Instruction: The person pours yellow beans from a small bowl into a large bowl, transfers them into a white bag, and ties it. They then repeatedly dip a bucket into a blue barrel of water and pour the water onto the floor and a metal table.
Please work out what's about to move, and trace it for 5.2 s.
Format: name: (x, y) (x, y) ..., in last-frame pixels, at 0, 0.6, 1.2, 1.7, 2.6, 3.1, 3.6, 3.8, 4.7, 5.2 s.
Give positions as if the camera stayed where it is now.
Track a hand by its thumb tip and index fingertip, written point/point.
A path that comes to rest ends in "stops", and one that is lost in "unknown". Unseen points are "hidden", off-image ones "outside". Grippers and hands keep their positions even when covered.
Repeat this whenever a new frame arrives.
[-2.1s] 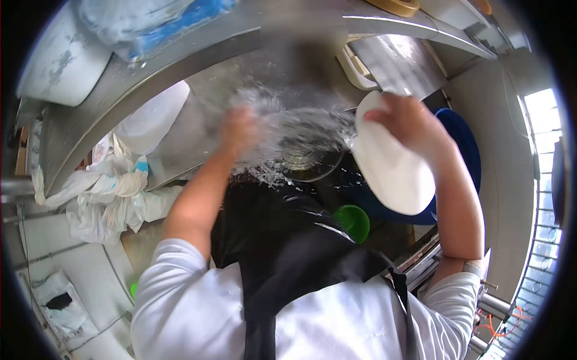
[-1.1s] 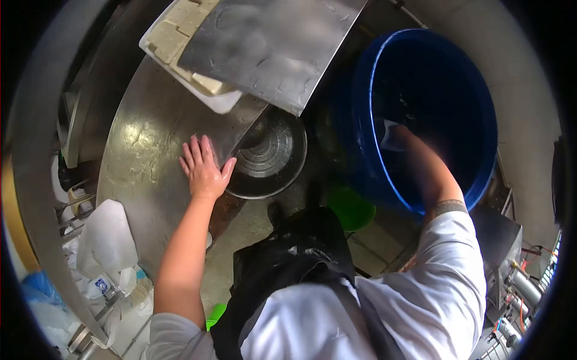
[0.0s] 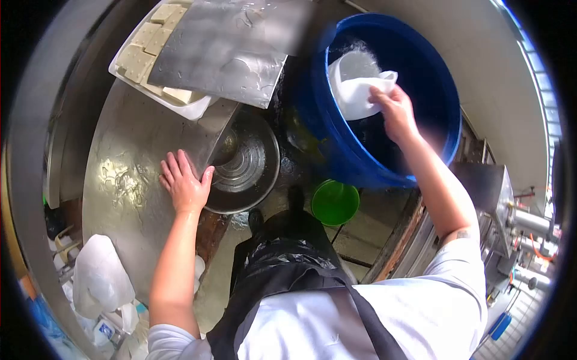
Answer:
white plastic jug scoop: (359, 85) (333, 255) (285, 236) (274, 212) (268, 248) (313, 300) (311, 302) (312, 302) (260, 242) (312, 270)
small steel bowl: (225, 147) (225, 147) (225, 147) (220, 163) (228, 178) (194, 224) (114, 244) stops
large steel basin: (239, 162) (239, 162) (239, 162) (239, 162) (239, 162) (239, 162) (239, 162) (239, 162) (223, 173) (240, 188)
left hand: (209, 167)/(179, 149) (265, 206)/(260, 188) (277, 215)/(277, 211) (233, 175)/(228, 169) (239, 205)/(237, 195) (149, 278)/(163, 279) (142, 277)/(133, 269) (170, 290)/(161, 285) (227, 215)/(223, 209) (219, 192)/(210, 188)
right hand: (372, 86)/(371, 84) (357, 261)/(379, 237) (274, 245)/(280, 228) (261, 219)/(267, 206) (255, 254)/(265, 237) (307, 299)/(320, 284) (306, 303)/(317, 286) (303, 300)/(314, 282) (237, 249)/(239, 240) (290, 271)/(301, 259)

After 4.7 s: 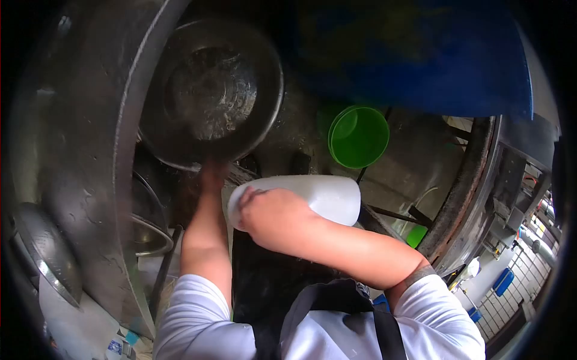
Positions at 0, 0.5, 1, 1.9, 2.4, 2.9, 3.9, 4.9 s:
white plastic jug scoop: (302, 200) (416, 245) (444, 255) hidden (439, 23) (386, 19) hidden (220, 240)
large steel basin: (209, 97) (240, 90) (281, 63) (211, 107) (227, 59) (227, 90) (236, 313) (281, 345)
left hand: (220, 162)/(213, 155) (206, 89)/(183, 85) (323, 35)/(303, 23) (215, 162)/(203, 164) (256, 114)/(237, 128) (274, 156)/(261, 163) (256, 340)/(253, 340) (297, 359)/(295, 359)
right hand: (254, 222)/(256, 201) (387, 258)/(400, 227) (431, 262)/(436, 240) unknown

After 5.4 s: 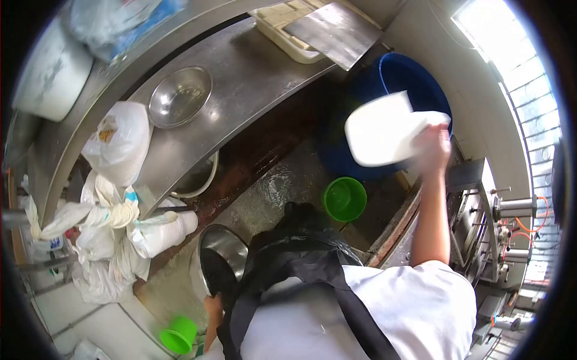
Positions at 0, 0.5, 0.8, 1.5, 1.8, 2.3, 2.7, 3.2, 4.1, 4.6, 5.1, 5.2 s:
white plastic jug scoop: (388, 129) (396, 98) (393, 118) (381, 93) (417, 74) (309, 175) (251, 231) (336, 128) hidden hidden hidden hidden
large steel basin: (219, 263) (231, 223) (243, 209) (252, 219) (243, 234) (235, 278) (236, 299) (241, 292) (240, 286) (243, 302) (228, 255) (228, 239)
large steel basin: (196, 178) (196, 178) (196, 178) (196, 178) (196, 178) (196, 178) (196, 178) (196, 178) (204, 176) (211, 176) (277, 164) (294, 163)
left hand: (219, 291)/(214, 297) (218, 261)/(210, 267) (221, 252)/(215, 259) (227, 258)/(220, 264) (227, 269)/(222, 274) (230, 298)/(227, 302) (234, 324)/(231, 329) (233, 315)/(231, 321) (245, 320)/(243, 323) (247, 333)/(247, 336) (230, 285)/(227, 289) (227, 267)/(223, 271)
right hand: (438, 122)/(428, 124) (403, 101)/(403, 98) (390, 118)/(392, 119) (384, 85)/(383, 87) (419, 67)/(423, 67) (320, 177)/(333, 172) (242, 193)/(250, 204) (365, 97)/(356, 98) (223, 161)/(227, 159) (226, 158)/(228, 158) (319, 174)/(322, 173) (335, 176)/(337, 176)

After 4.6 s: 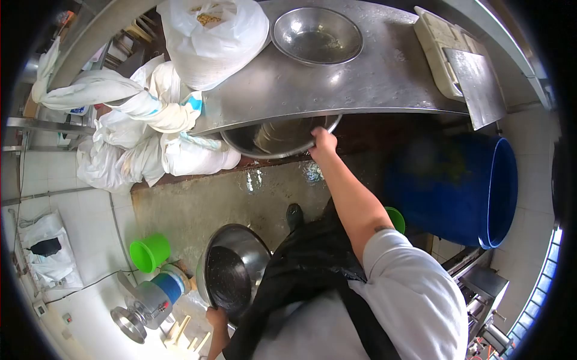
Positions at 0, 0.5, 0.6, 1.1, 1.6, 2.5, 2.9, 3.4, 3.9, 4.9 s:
large steel basin: (233, 273) (249, 221) (260, 206) (324, 150) (344, 133) (365, 122) (378, 113) stops
large steel basin: (281, 133) (354, 164) (371, 174) (419, 179) (417, 184) (367, 117) (378, 106) stops
medium steel basin: hidden (268, 123) (268, 123) (268, 123) (268, 123) (268, 123) (278, 101) (295, 121) (313, 136) (432, 115)
left hand: (219, 304)/(217, 307) (235, 253)/(228, 254) (244, 234)/(237, 235) (313, 156)/(305, 156) (327, 124)/(323, 119) (352, 110)/(354, 119) (319, 108)/(308, 95) (312, 150)/(313, 147) (282, 155)/(276, 159) (403, 107)/(409, 81)
right hand: (314, 127)/(315, 128) (392, 202)/(394, 203) (404, 214)/(406, 215) (439, 221)/(454, 203) (446, 221)/(460, 209) (385, 178)/(382, 180) (370, 225)/(370, 228) (361, 211)/(362, 212) (346, 168)/(355, 155) (406, 153)/(400, 151)

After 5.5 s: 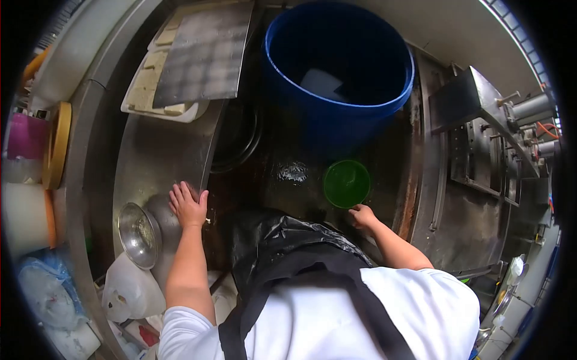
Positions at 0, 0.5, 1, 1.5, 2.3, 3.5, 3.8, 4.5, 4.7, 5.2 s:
green plastic bucket: (346, 184) (346, 184) (348, 178) (261, 189) (240, 196) (258, 200) (295, 223) (441, 347) (439, 359) (484, 314)
left hand: (205, 191)/(180, 180) (204, 188)/(182, 176) (201, 192)/(185, 177) (202, 191)/(181, 178) (204, 186)/(182, 174) (208, 180)/(186, 168) (210, 179)/(191, 166) (442, 335)/(443, 316) (445, 338)/(451, 329) (485, 298)/(484, 295)
right hand: (348, 208)/(350, 208) (313, 184)/(317, 186) (319, 190)/(323, 189) (275, 213)/(273, 208) (238, 199)/(239, 199) (262, 223)/(265, 216) (301, 257)/(303, 253) (404, 354)/(405, 354) outside outside

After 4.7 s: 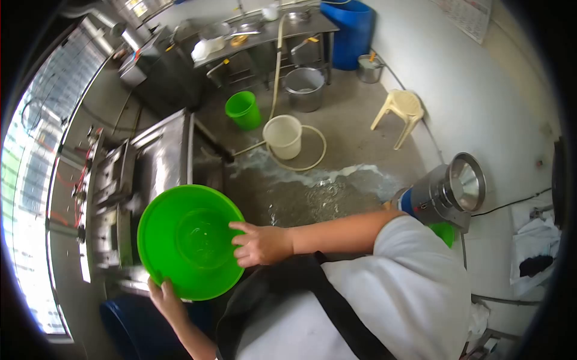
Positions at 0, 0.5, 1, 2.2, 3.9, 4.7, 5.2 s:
green plastic bucket: (192, 242) (192, 124) (154, 125) (149, 140) (150, 148) stops
white plastic bucket: (283, 136) (283, 136) (283, 136) (283, 139) (297, 106) (335, 54) (380, 45)
left hand: (164, 277)/(158, 269) (172, 143)/(175, 143) (189, 111)/(191, 116) (203, 117)/(195, 105) (266, 114)/(272, 118) (344, 56)/(342, 57) (352, 29)/(349, 31)
right hand: (252, 265)/(247, 261) (361, 160)/(364, 153) (387, 166)/(392, 170) (295, 125)/(300, 124) (306, 68)/(306, 74) (355, 49)/(353, 57) (387, 47)/(385, 50)

